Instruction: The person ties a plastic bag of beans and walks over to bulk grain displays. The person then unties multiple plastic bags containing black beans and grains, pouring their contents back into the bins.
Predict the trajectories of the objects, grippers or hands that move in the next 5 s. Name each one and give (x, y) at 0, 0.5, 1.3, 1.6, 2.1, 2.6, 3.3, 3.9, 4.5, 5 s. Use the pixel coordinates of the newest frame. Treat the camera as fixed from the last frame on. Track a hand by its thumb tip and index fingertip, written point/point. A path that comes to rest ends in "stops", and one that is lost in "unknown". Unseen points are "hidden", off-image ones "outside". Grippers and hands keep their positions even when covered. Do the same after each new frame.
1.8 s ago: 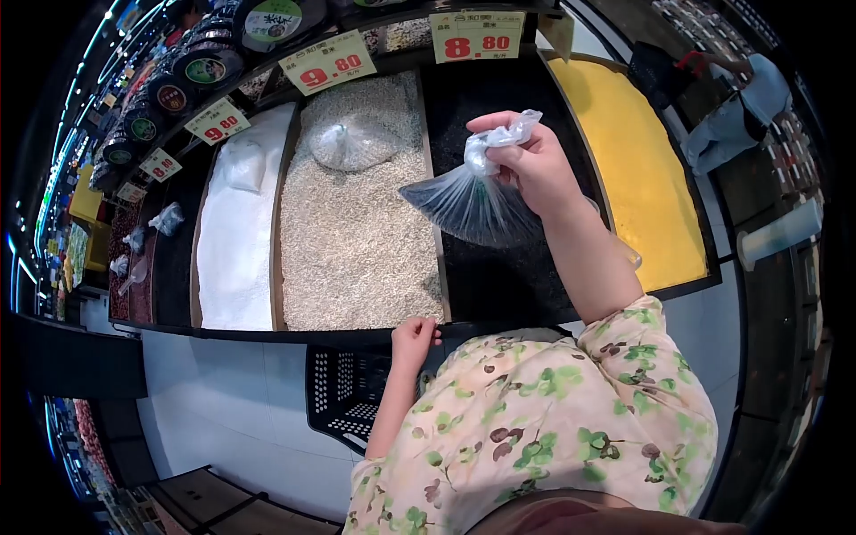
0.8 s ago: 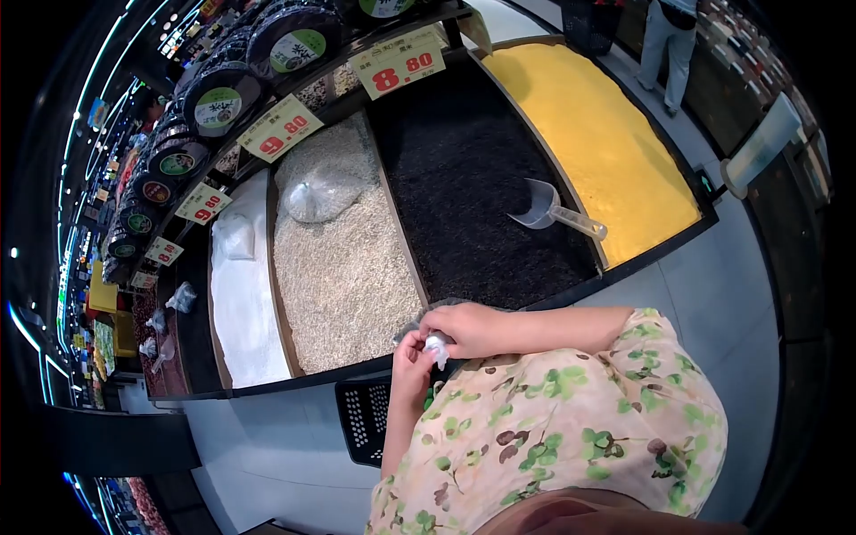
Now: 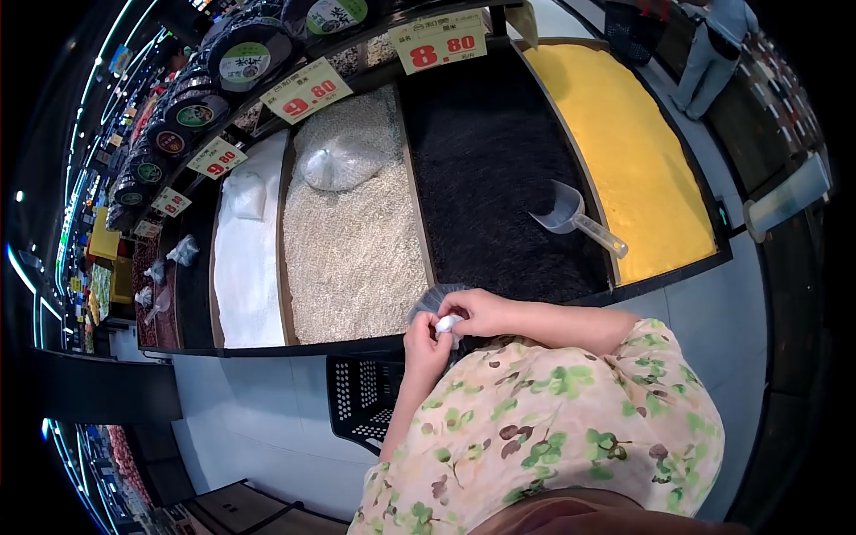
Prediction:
clear plastic bag for black grains: (441, 313) (434, 321) (432, 334) (417, 339) (413, 335) (427, 315) (414, 290) (415, 279) (446, 265) (433, 245)
left hand: (446, 329)/(438, 327) (441, 337)/(437, 329) (432, 336)/(429, 334) (420, 353)/(420, 332) (389, 370)/(361, 329) (403, 330)/(402, 325) (364, 319)/(366, 315) (379, 303)/(377, 302) (428, 307)/(422, 295) (379, 303)/(366, 288)
right hand: (454, 330)/(445, 318) (450, 338)/(450, 330) (474, 330)/(468, 329) (459, 340)/(448, 314) (439, 329)/(431, 316) (449, 302)/(452, 290) (479, 208)/(483, 201) (472, 245)/(439, 220) (427, 309)/(423, 303) (408, 207)/(399, 213)

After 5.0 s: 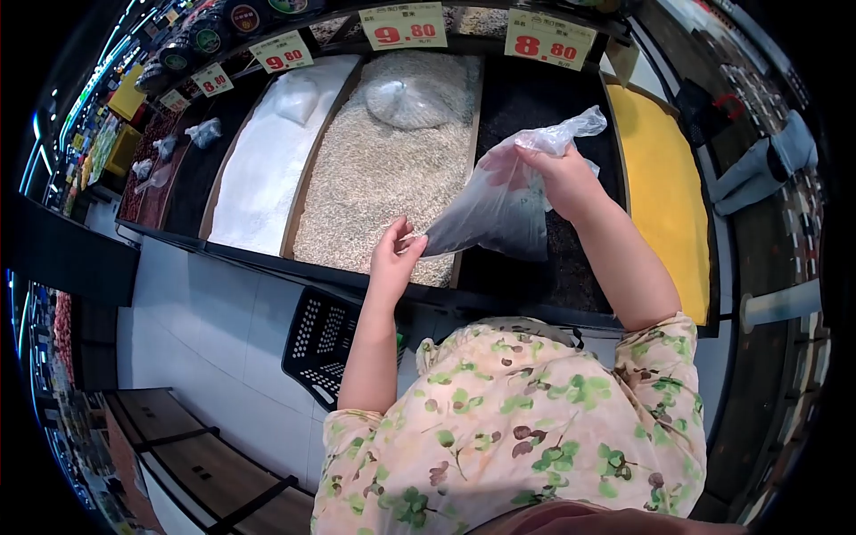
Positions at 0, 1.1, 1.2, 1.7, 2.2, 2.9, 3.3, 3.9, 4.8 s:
clear plastic bag for black grains: (506, 198) (551, 112) (549, 102) (536, 92) (534, 115) (529, 123) (533, 109) (551, 67) (553, 60)
left hand: (417, 237)/(405, 219) (438, 100)/(441, 106) (441, 78)/(444, 85) (472, 37)/(473, 44) (486, 74)/(480, 75) (484, 138)/(471, 134) (476, 114)/(472, 116) (503, 27)/(502, 34) outside/(531, 2)
right hand: (516, 147)/(501, 150) (609, 43)/(589, 51) (612, 41)/(595, 46) (599, 70)/(593, 75) (586, 105)/(582, 105) (590, 113)/(586, 114) (595, 102)/(592, 104) (603, 82)/(596, 83) (598, 91)/(591, 96)

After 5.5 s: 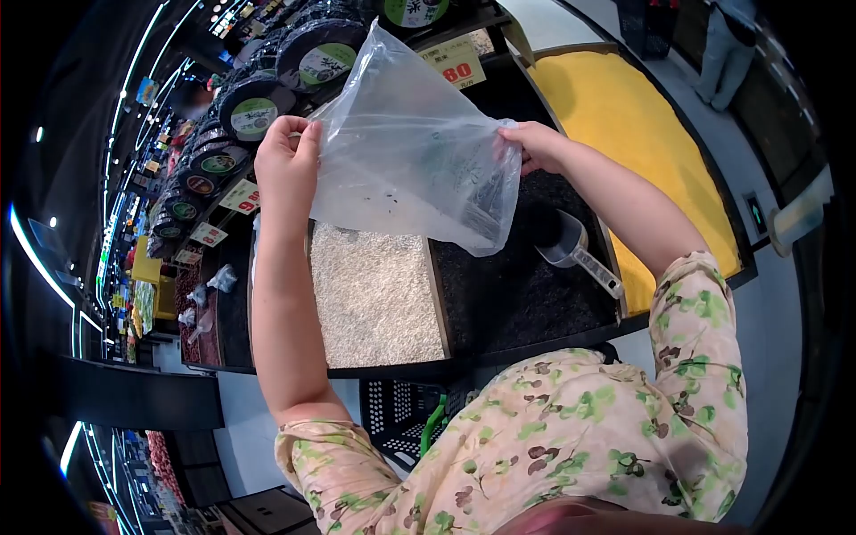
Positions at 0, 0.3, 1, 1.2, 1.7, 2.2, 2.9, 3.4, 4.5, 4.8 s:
clear plastic bag for black grains: (412, 154) (407, 151) (397, 179) (404, 192) (412, 285) (431, 350) (605, 407) (563, 433) (438, 469) (436, 470)
left hand: (319, 124)/(313, 134) (312, 149)/(305, 152) (288, 217)/(272, 200) (330, 279)/(304, 254) (426, 349)/(427, 336) (429, 400)/(433, 384) (586, 469)/(594, 434) (529, 469)/(532, 461) (380, 488)/(390, 479) (396, 515)/(398, 495)
right hand: (500, 131)/(494, 147) (505, 130)/(497, 145) (497, 136)/(486, 152) (474, 161)/(457, 175) (413, 320)/(395, 322) (467, 414)/(418, 396) (635, 414)/(643, 410) (595, 469)/(592, 453) (468, 490)/(468, 481) (445, 468)/(438, 464)

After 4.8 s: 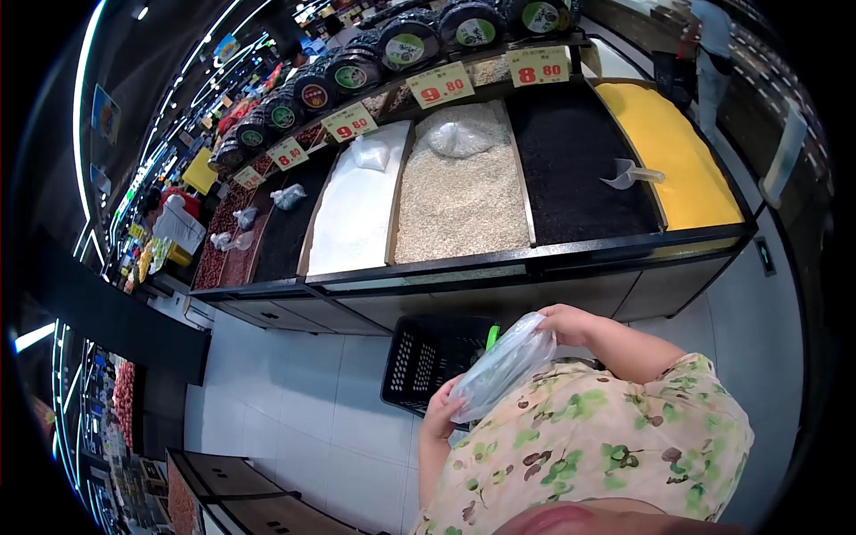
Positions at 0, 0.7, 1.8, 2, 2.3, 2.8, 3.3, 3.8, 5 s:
clear plastic bag for black grains: (504, 366) (510, 335) (556, 105) stops
clear plastic scoop: (630, 174) (630, 174) (630, 174) (630, 174) (630, 174) (630, 174) (627, 165) (623, 132) (503, 186)
black shopping basket with green handle: (432, 361) (432, 361) (442, 372) (437, 370) (430, 364) (437, 367) (430, 368) (421, 369) (384, 370)
left hand: (465, 400)/(467, 380) (451, 342)/(461, 334) (508, 347)/(484, 341) (504, 342)/(485, 337) (501, 332)/(491, 330) (495, 327)/(486, 329) (487, 326)/(481, 330) (469, 321)/(464, 322) (404, 325)/(400, 329)
right hand: (535, 328)/(527, 326) (560, 302)/(555, 302) (579, 92)/(579, 93) (574, 98)/(599, 94) (556, 134)/(563, 115) (636, 204)/(640, 196) (632, 155)/(630, 153) (620, 120)/(621, 116) (500, 174)/(504, 170)

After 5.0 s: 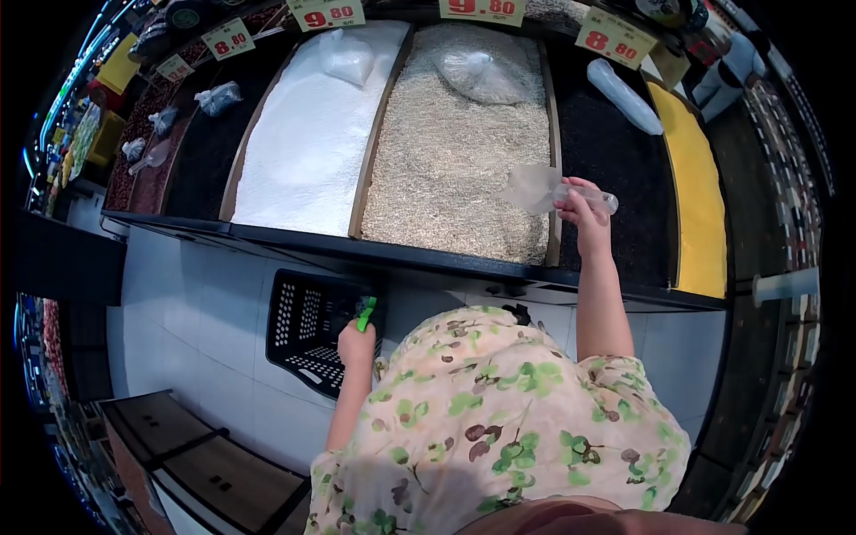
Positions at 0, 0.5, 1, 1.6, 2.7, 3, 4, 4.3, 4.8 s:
clear plastic bag of beige grains: (484, 74) (484, 74) (484, 74) (474, 76) (461, 64) (424, 138) (410, 218) (413, 218) (409, 211)
clear plastic scoop: (555, 193) (516, 185) (508, 177) stops
black shopping basket with green handle: (321, 328) (303, 322) (309, 311) (307, 304) (275, 296) (259, 290) (264, 264) stops
left hand: (369, 324)/(362, 325) (351, 327)/(343, 327) (350, 324)/(342, 321) (349, 323)/(340, 319) (314, 313)/(306, 309) (296, 299)/(288, 291) (405, 219)/(410, 207) (411, 218)/(409, 214) (412, 218)/(409, 213)
right hand: (571, 190)/(570, 179) (528, 188)/(530, 181) (458, 130)/(461, 124) (472, 67)/(480, 60) (483, 21)/(484, 22) (448, 89)/(453, 85) (412, 220)/(408, 202) (415, 217)/(416, 200) (416, 213)/(419, 204)

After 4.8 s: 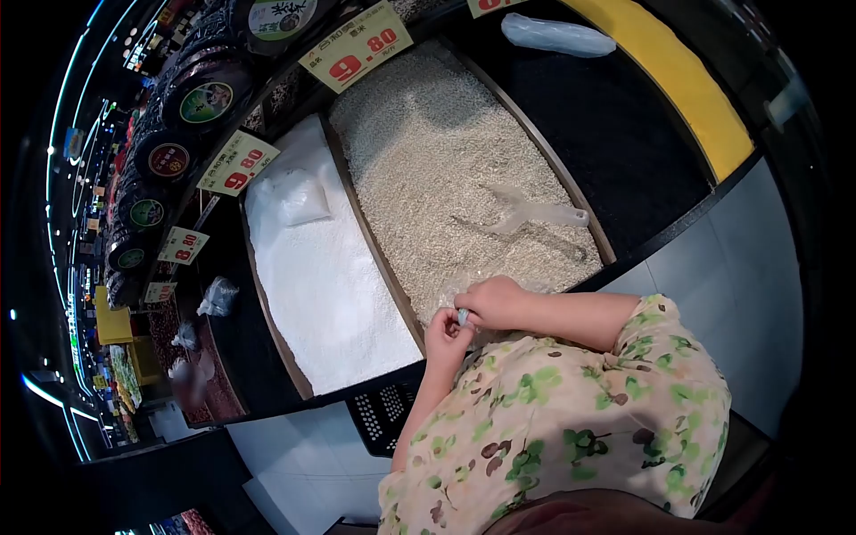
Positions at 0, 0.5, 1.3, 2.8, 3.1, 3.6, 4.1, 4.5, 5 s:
clear plastic bag of beige grains: (461, 314) (461, 316) (469, 332) (467, 329) (485, 331) (480, 339) (461, 362) (457, 350) (422, 341)
left hand: (470, 323)/(463, 320) (468, 317)/(456, 320) (463, 329)/(466, 328) (436, 320)/(434, 310) (417, 316)/(420, 309) (440, 344)/(444, 337) (439, 367)/(443, 357) (414, 360)/(404, 342) (401, 354)/(392, 334)
right hand: (470, 319)/(467, 308) (480, 321)/(476, 308) (504, 352)/(503, 342) (523, 280)/(523, 265) (585, 257)/(584, 246) (471, 367)/(460, 348) (447, 374)/(440, 360) (443, 329)/(451, 319) (404, 304)/(405, 309)

